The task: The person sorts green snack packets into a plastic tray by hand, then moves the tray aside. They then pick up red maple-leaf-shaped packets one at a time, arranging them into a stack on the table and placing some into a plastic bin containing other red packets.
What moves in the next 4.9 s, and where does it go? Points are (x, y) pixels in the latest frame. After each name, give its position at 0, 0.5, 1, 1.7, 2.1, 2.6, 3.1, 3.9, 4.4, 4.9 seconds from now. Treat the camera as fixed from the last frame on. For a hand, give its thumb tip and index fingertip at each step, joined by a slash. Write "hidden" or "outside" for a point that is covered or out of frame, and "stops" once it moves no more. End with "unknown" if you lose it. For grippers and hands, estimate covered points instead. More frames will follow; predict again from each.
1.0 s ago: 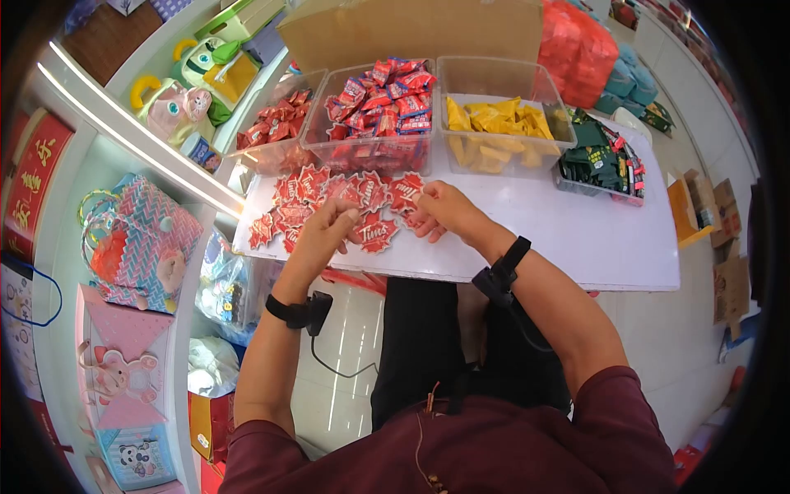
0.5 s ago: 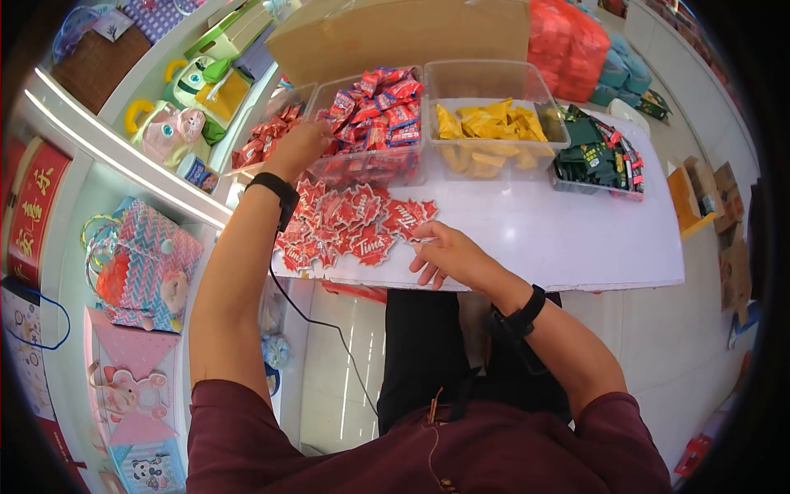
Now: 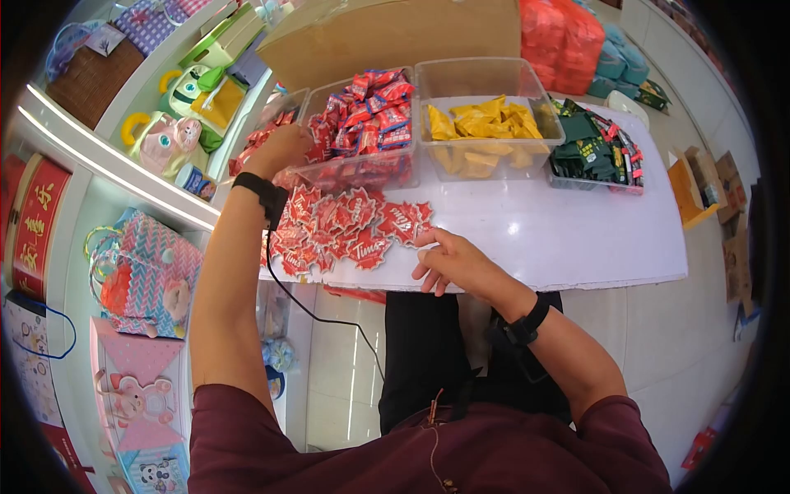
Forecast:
red maple-leaf Tims packet: (316, 136) (356, 219) (408, 233) (411, 224) (411, 224) hidden hidden hidden hidden hidden
red maple-leaf Tims packet: hidden hidden hidden hidden (319, 112) (390, 243) (408, 223) (410, 222) (410, 222) hidden
red maple-leaf Tims packet: hidden hidden hidden hidden hidden hidden hidden hidden (314, 125) (399, 226)
left hand: (307, 143)/(307, 149) (314, 218)/(333, 217) (297, 157)/(305, 154) (339, 136)/(345, 128) (294, 113)/(306, 106) (355, 235)/(366, 227) (311, 131)/(315, 133) (312, 142)/(310, 148) (285, 128)/(292, 126) (347, 214)/(352, 207)
right hand: (422, 254)/(417, 247) (378, 223)/(379, 210) (399, 208)/(402, 215) (417, 235)/(415, 231) (417, 226)/(414, 224) (397, 235)/(402, 245) (417, 235)/(417, 228) (428, 232)/(425, 230) (424, 203)/(417, 207) (416, 222)/(415, 229)

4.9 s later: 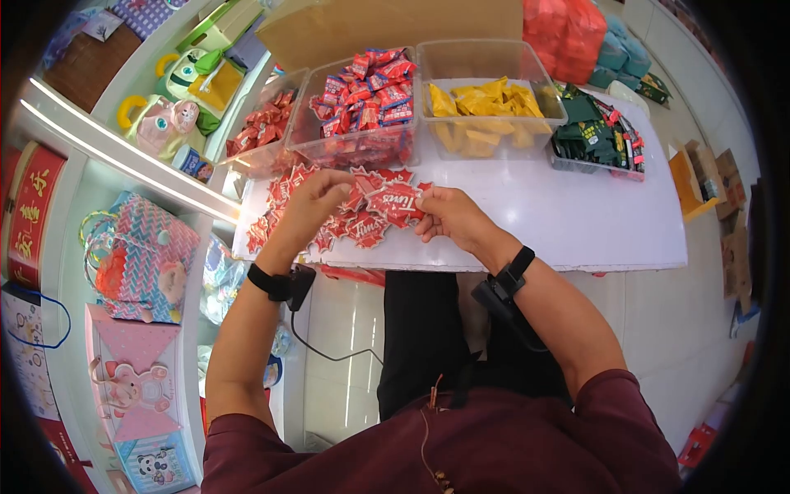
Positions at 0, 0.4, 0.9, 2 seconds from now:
red maple-leaf Tims packet: (400, 203) (411, 182) stops
left hand: (347, 189)/(352, 183) (302, 113)/(307, 112) (320, 129)/(322, 134) (351, 210)/(366, 210)
right hand: (417, 198)/(417, 206) (429, 200)/(430, 193) (436, 198)/(433, 192) (398, 211)/(392, 198)

